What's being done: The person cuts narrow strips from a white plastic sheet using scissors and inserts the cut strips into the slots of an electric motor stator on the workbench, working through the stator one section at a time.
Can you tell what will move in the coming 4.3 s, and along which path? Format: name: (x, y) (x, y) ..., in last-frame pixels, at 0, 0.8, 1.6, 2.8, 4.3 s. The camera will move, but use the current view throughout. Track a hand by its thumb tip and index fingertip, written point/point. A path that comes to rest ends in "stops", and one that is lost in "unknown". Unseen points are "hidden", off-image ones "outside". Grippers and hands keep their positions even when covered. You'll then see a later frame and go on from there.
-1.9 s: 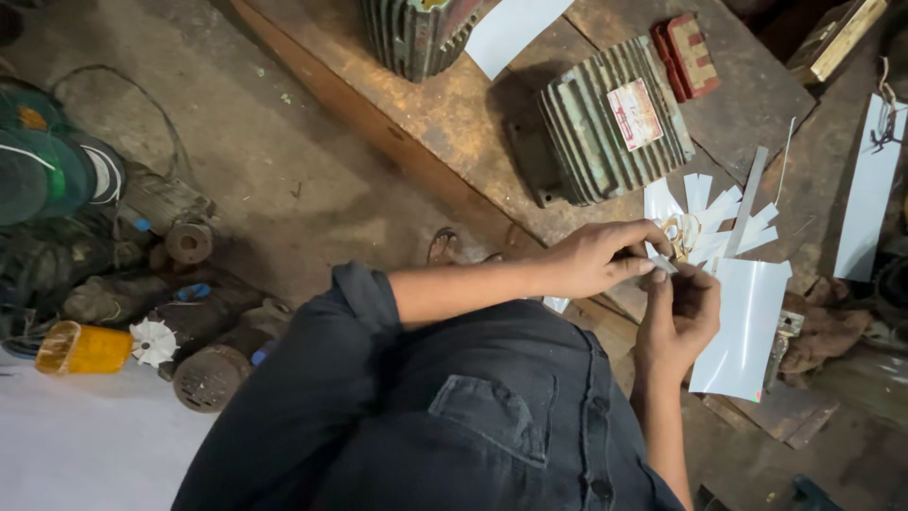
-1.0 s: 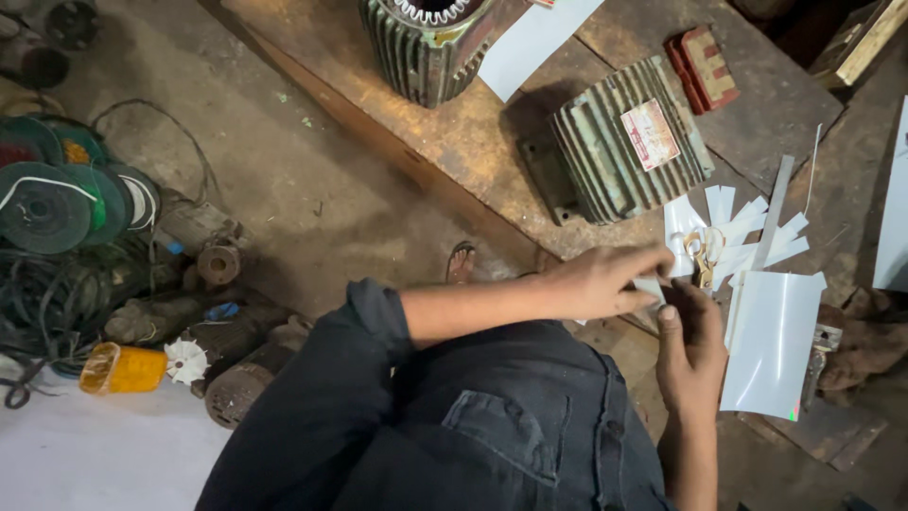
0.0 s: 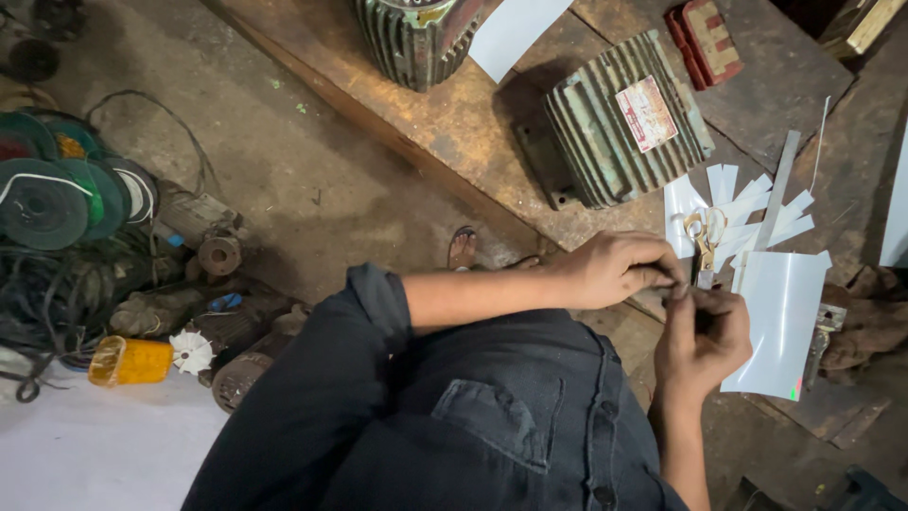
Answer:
brass-handled scissors: (705, 251) (705, 251) (667, 265) (706, 265) (658, 268)
narrow white plastic strip: (672, 290) hidden (622, 227) (621, 220) (636, 216)
left hand: (667, 280)/(672, 273) (668, 275)/(676, 270) (615, 269)/(643, 250) (636, 261)/(651, 259) (619, 266)/(649, 253)
right hand: (685, 284)/(688, 302) (675, 288)/(690, 284) (661, 257)/(676, 251) (698, 247)/(707, 246) (655, 262)/(676, 256)

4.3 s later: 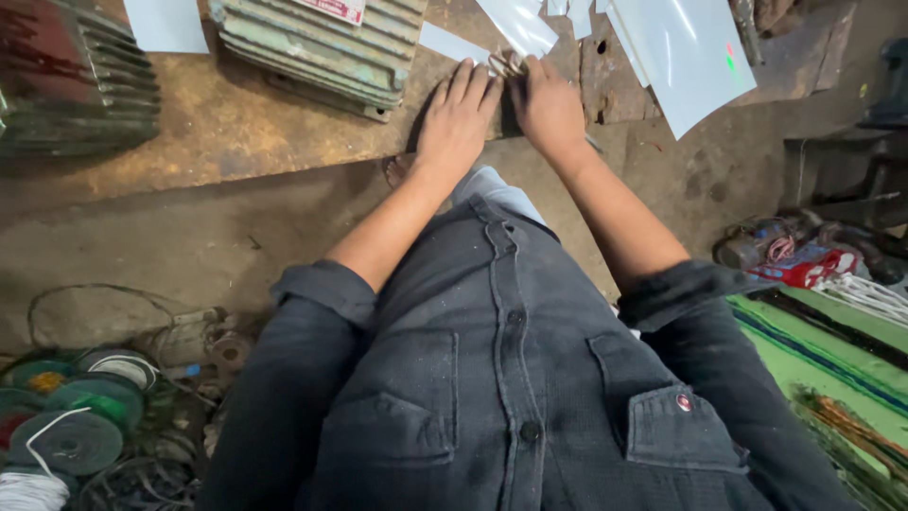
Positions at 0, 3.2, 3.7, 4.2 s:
ribbed green motor stator with red and white label: (319, 28) outside hidden hidden
brass-handled scissors: (519, 75) (554, 38) stops
narrow white plastic strip: (455, 45) (415, 57) hidden hidden
left hand: (483, 107)/(499, 69) outside unknown
right hand: (508, 75)/(522, 51) (417, 65)/(423, 63) (416, 64)/(421, 59) (437, 71)/(451, 39)

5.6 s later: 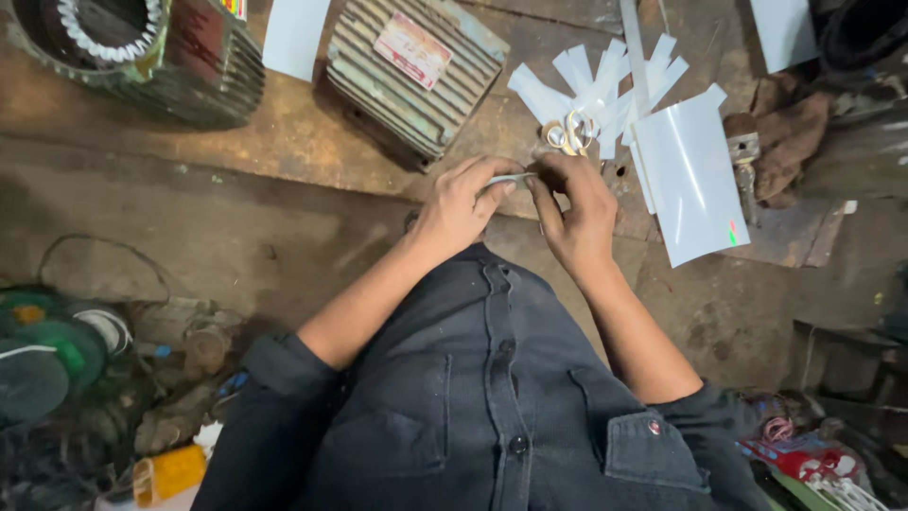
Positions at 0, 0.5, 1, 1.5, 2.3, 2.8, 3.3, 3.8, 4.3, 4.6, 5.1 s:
brass-handled scissors: (576, 150) (576, 150) (576, 150) (576, 150) (576, 150) (576, 150) (576, 150) (579, 153) (562, 179) (550, 192) (574, 201)
narrow white plastic strip: (508, 179) (474, 182) (461, 202) (509, 181) (594, 204) (599, 219) (555, 214) (499, 115) (502, 142) (505, 144) (533, 143)
left hand: (507, 187)/(511, 165) (468, 174)/(477, 161) (478, 174)/(483, 160) (499, 177)/(502, 165) (581, 209)/(588, 192) (583, 214)/(593, 204) (562, 201)/(557, 191) (548, 153)/(553, 146) (521, 193)/(535, 163) (522, 192)/(530, 174) (532, 204)/(549, 199)
right hand: (534, 183)/(541, 167) (482, 198)/(488, 181) (494, 179)/(503, 175) (522, 191)/(531, 180) (600, 211)/(609, 199) (612, 231)/(622, 221) (577, 208)/(583, 201) (567, 165)/(604, 130) (546, 165)/(555, 150) (550, 164)/(553, 153) (551, 157)/(540, 166)

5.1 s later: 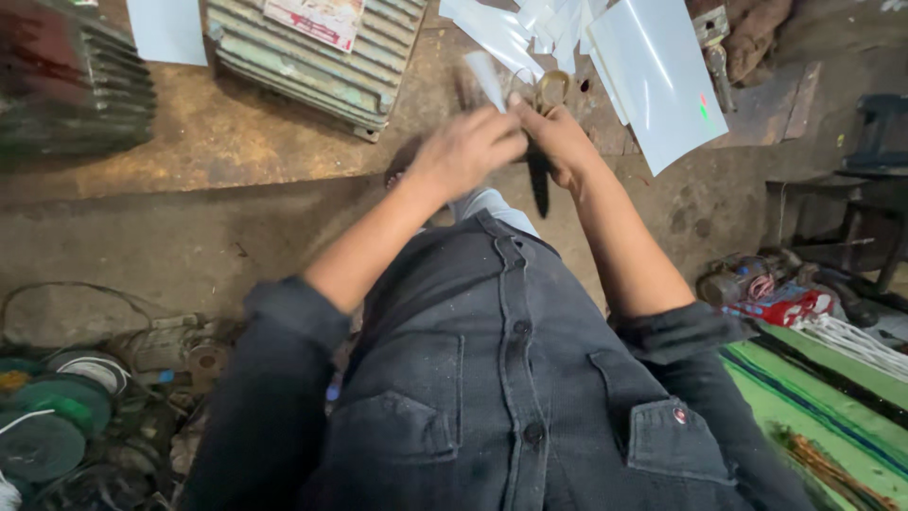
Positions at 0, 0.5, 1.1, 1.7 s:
brass-handled scissors: (541, 128) (568, 119) (526, 107) (534, 82)
narrow white plastic strip: (487, 80) (535, 103) (464, 79) (463, 74)
left hand: (500, 150)/(517, 140) (522, 104)/(516, 92) (491, 141)/(503, 104) (500, 127)/(513, 112)
right hand: (509, 91)/(499, 103) (532, 109)/(537, 106) (512, 101)/(522, 84) (524, 75)/(543, 55)

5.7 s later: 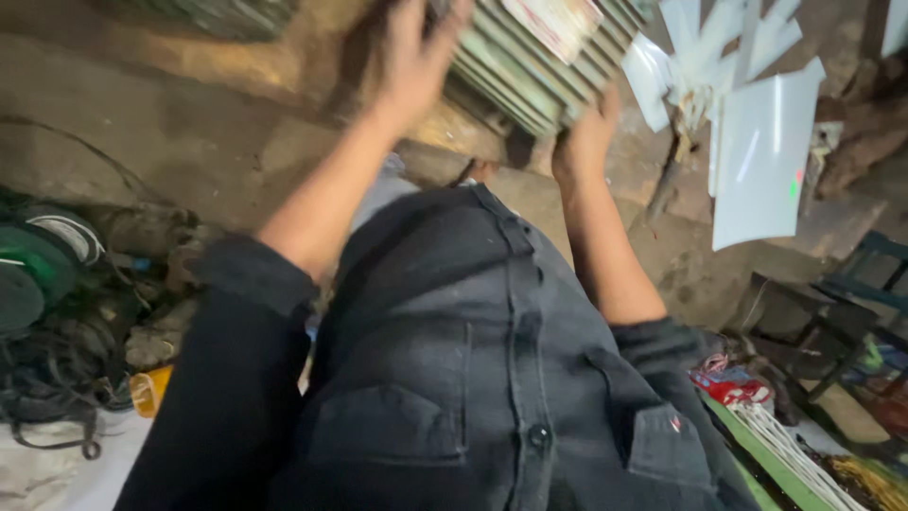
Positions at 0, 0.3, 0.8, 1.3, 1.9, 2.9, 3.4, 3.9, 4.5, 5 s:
ribbed green motor stator with red and white label: (539, 45) (543, 22) (577, 34) (582, 45) (560, 48) hidden hidden hidden (540, 28) (540, 28)
narrow white plastic strip: hidden hidden hidden hidden hidden (678, 107) (637, 150) (656, 185) (687, 184) (692, 191)
right hand: (584, 65)/(594, 37) (586, 63)/(584, 38) (618, 88)/(608, 58) (624, 87)/(613, 58) (616, 96)/(602, 61) (652, 123)/(673, 99) (634, 212)/(643, 179) (683, 203)/(687, 189) (699, 179)/(709, 179) (700, 205)/(716, 197)

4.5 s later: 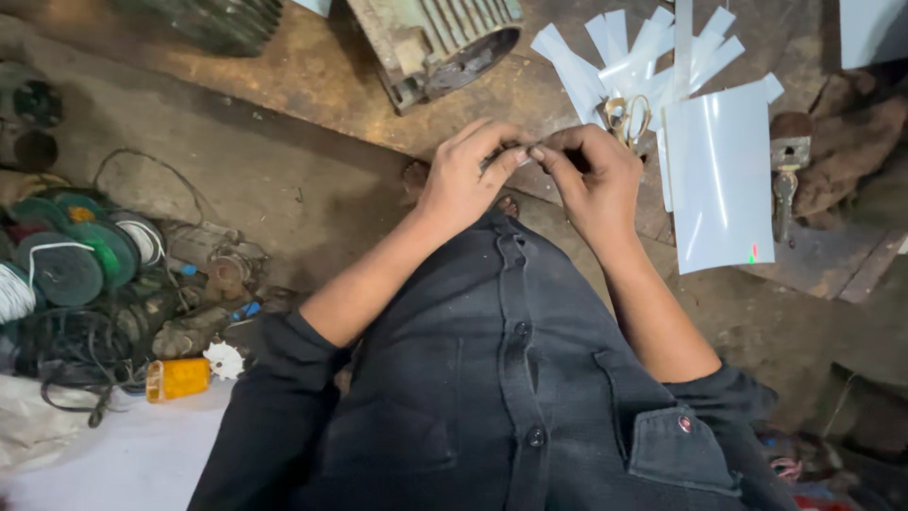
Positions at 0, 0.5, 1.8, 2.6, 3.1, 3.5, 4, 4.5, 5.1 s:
brass-handled scissors: (626, 136) (626, 136) (626, 136) (626, 136) (626, 136) (619, 151) (558, 160) (559, 161) (558, 185)
narrow white plastic strip: (526, 153) (520, 154) (468, 162) (479, 166) (483, 177) (490, 145) (497, 115) (498, 112) (512, 115)
left hand: (519, 151)/(520, 134) (510, 149)/(515, 139) (443, 163)/(447, 131) (475, 160)/(481, 153) (492, 158)/(494, 152) (545, 118)/(551, 109) (500, 171)/(526, 144) (507, 162)/(527, 140) (509, 177)/(523, 172)
right hand: (541, 149)/(552, 150) (526, 167)/(537, 157) (505, 165)/(517, 150) (480, 173)/(491, 172) (507, 182)/(518, 178) (580, 140)/(609, 124) (539, 152)/(557, 138) (539, 143)/(552, 133) (537, 136)/(531, 150)

